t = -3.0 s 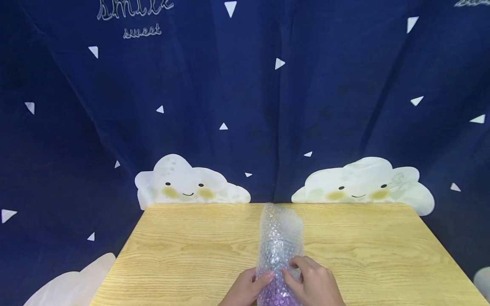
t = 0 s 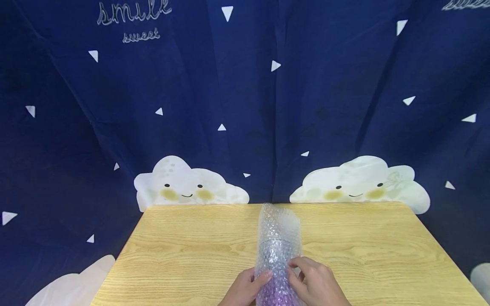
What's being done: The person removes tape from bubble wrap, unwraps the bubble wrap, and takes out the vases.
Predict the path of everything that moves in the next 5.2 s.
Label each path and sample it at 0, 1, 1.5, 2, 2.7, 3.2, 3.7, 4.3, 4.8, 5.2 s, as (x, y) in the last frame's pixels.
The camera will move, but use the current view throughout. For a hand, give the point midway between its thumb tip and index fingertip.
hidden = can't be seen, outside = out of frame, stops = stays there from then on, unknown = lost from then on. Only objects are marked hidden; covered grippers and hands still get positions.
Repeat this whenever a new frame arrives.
right hand: (290, 268) (293, 268) (295, 269) (297, 268) (301, 267) (299, 267) (298, 267) (298, 267) (297, 267) (299, 272)

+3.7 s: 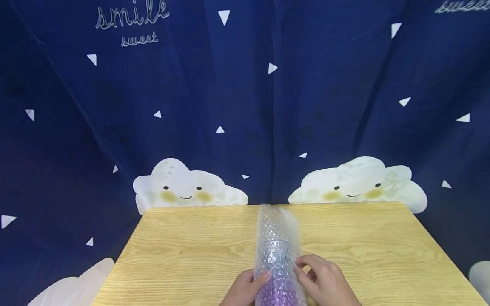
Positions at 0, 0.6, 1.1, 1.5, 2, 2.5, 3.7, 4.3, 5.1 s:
right hand: (296, 267) (296, 267) (295, 267) (297, 271) (297, 283) (287, 305) outside outside outside

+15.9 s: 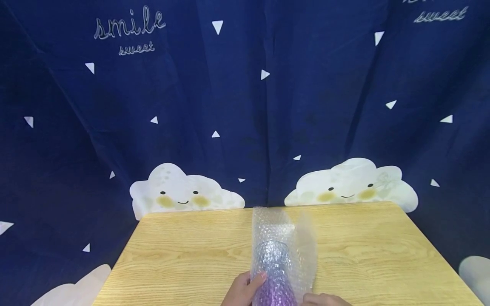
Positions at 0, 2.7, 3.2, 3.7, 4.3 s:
clear bubble wrap sheet: (283, 258) (293, 259) stops

